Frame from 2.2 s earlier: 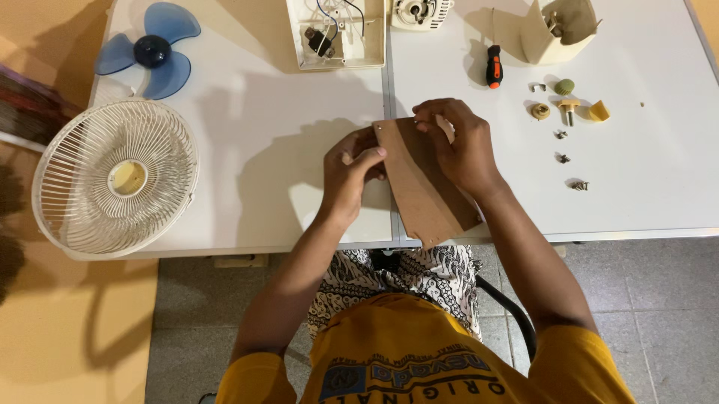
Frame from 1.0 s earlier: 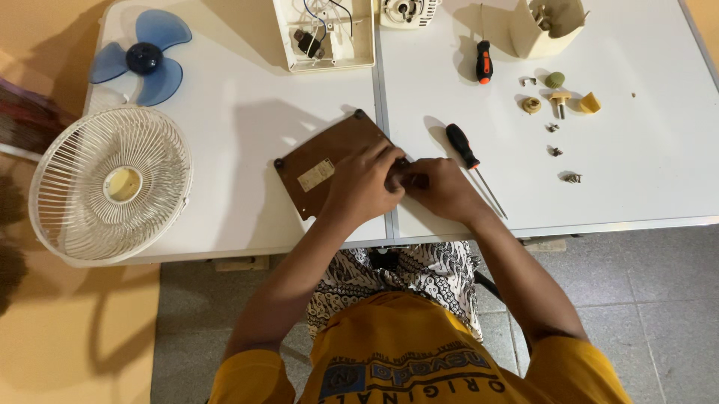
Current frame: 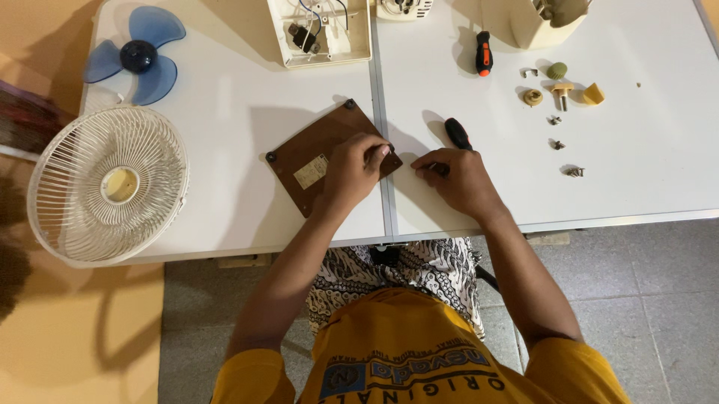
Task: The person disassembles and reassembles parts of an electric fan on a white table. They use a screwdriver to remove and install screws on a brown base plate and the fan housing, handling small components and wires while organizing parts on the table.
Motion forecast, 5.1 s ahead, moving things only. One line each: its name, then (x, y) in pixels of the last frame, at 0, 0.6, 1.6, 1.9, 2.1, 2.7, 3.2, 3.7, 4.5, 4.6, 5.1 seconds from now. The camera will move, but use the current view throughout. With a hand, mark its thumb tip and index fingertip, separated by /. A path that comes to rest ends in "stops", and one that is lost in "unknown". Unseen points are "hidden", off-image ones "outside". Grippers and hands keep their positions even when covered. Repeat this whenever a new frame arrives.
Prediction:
black rubber foot with screw: (390, 148) (414, 146) (419, 164) (418, 164) (419, 164) (416, 164) (416, 162) (403, 147) (402, 149) (401, 147) (408, 148)
left hand: (390, 148)/(384, 148) (410, 158)/(410, 147) (417, 171)/(410, 165) (415, 170)/(409, 164) (418, 171)/(411, 165) (415, 170)/(408, 165) (412, 173)/(407, 167) (392, 157)/(398, 153) (389, 156)/(395, 153) (389, 154)/(394, 151) (403, 159)/(401, 139)
right hand: (422, 174)/(418, 164) (438, 165)/(441, 155) (429, 170)/(435, 165) (428, 171)/(431, 163) (428, 171)/(433, 164) (426, 170)/(429, 160) (429, 155)/(421, 175) (406, 155)/(415, 144) (401, 166)/(422, 153) (408, 162)/(419, 143) (411, 157)/(415, 138)

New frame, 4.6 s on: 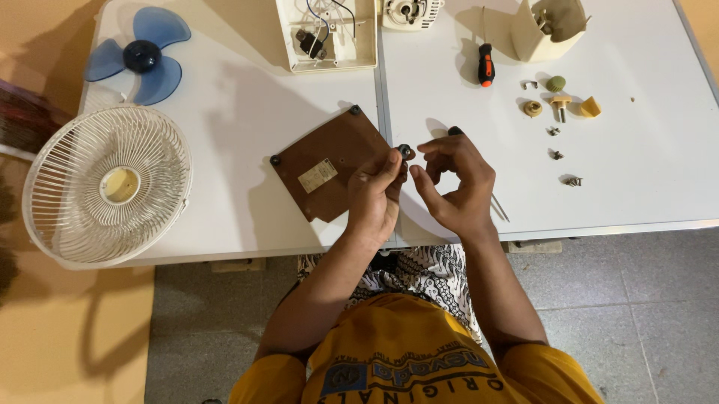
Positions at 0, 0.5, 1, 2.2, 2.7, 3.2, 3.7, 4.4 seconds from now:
brown base plate: (331, 163) (331, 163) (331, 163) (331, 163) (331, 163) (331, 163) (332, 171) (317, 177)
black rubber foot with screw: (404, 151) (412, 152) (529, 195) (576, 204) (582, 206) (564, 206) stops
black rubber foot with screw: (355, 110) (355, 110) (355, 110) (355, 110) (355, 110) (355, 110) (364, 125) (366, 144)
left hand: (393, 158)/(398, 155) (406, 162)/(405, 144) (528, 203)/(525, 198) (549, 232)/(555, 220) (547, 230)/(554, 219) (450, 189)/(450, 180) (359, 188)/(322, 160) (368, 193)/(335, 156)
right hand: (412, 166)/(424, 147) (415, 160)/(419, 142) (536, 200)/(543, 186) (579, 212)/(584, 201) (599, 214)/(586, 202) (470, 173)/(464, 165) (370, 220)/(369, 185) (364, 155)/(356, 136)

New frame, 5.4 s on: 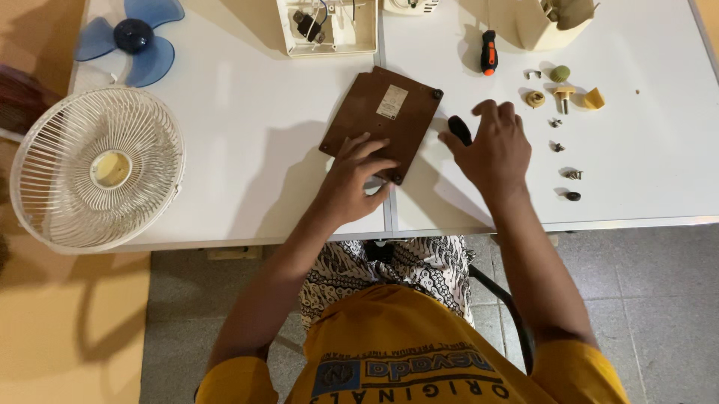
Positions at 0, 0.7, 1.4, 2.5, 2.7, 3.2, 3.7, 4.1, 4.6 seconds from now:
long black and orange screwdriver: (462, 132) (431, 134) (421, 142) (416, 138) (416, 138) (412, 138) (424, 140) (442, 137) (480, 117)
right hand: (444, 134)/(477, 114) (430, 130)/(443, 108) (410, 141)/(427, 114) (406, 148)/(424, 122) (410, 133)/(425, 112) (432, 139)/(422, 120) (416, 140)/(427, 107) (445, 139)/(466, 110) (485, 134)/(517, 121)

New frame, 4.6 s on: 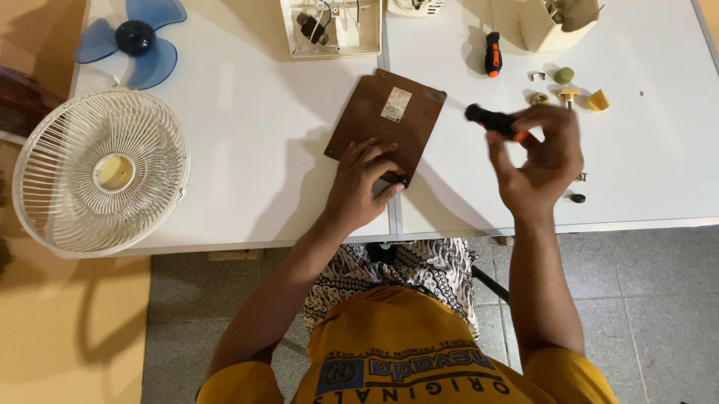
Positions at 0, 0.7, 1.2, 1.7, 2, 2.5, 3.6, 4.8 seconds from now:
long black and orange screwdriver: (488, 119) (458, 146) stops
black rubber foot with screw: (403, 183) (404, 181) (403, 182) (401, 180) (398, 169) (364, 145) (371, 135) (393, 136)
left hand: (402, 189)/(395, 175) (405, 191)/(397, 175) (404, 195)/(390, 150) (398, 191)/(372, 145) (398, 175)/(378, 143) (370, 164)/(360, 147) (382, 155)/(370, 133) (396, 142)/(387, 126)
right hand: (490, 133)/(522, 119) (452, 179)/(461, 169) (438, 166)/(443, 156) (429, 156)/(408, 141) (429, 142)/(409, 129) (398, 121)/(407, 107) (385, 141)/(389, 129) (411, 154)/(412, 145)

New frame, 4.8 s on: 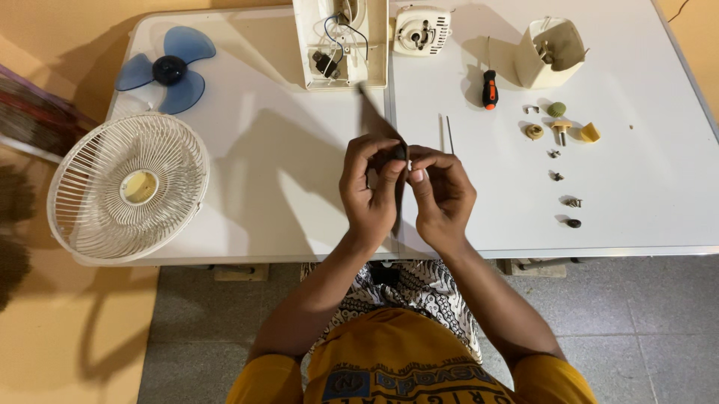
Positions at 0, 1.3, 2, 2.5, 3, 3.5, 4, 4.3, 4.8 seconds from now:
brown base plate: (391, 151) (365, 167) (368, 174) stops
black rubber foot with screw: (399, 153) (422, 193) (408, 190) (414, 196) (423, 192) stops
left hand: (401, 158)/(394, 144) (413, 197)/(414, 190) (401, 190)/(406, 183) (406, 192)/(411, 187) (414, 193)/(418, 185) stops
right hand: (415, 170)/(415, 162) (420, 220)/(417, 215) (424, 191)/(419, 178) (428, 198)/(427, 187) (431, 195)/(432, 186) (434, 194)/(433, 184) (431, 191)/(434, 189) (435, 185)/(431, 201) (439, 170)/(427, 194)

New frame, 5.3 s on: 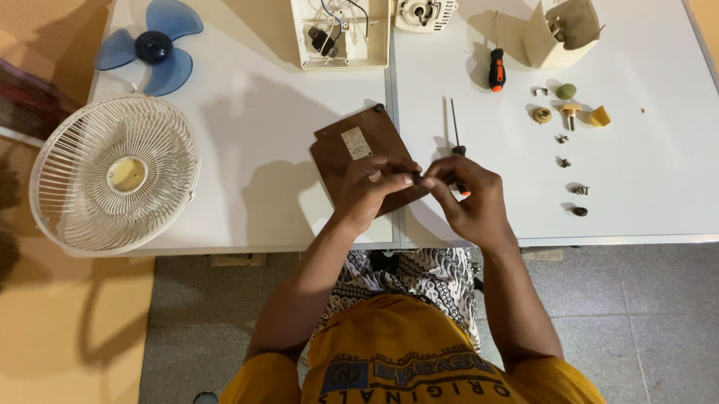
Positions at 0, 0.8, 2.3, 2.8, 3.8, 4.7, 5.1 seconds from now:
black rubber foot with screw: (417, 177) (418, 181) (481, 177) (618, 223) (601, 217) (594, 215) (594, 215)
left hand: (409, 180)/(414, 171) (408, 181)/(414, 173) (470, 178)/(475, 169) (593, 226)/(597, 208) (592, 223)/(587, 209) (488, 171)/(471, 162) (410, 180)/(342, 136)
right hand: (425, 179)/(431, 174) (426, 186)/(436, 172) (484, 183)/(494, 168) (626, 231)/(628, 224) (610, 218)/(617, 220) (514, 168)/(514, 160) (447, 163)/(463, 158)

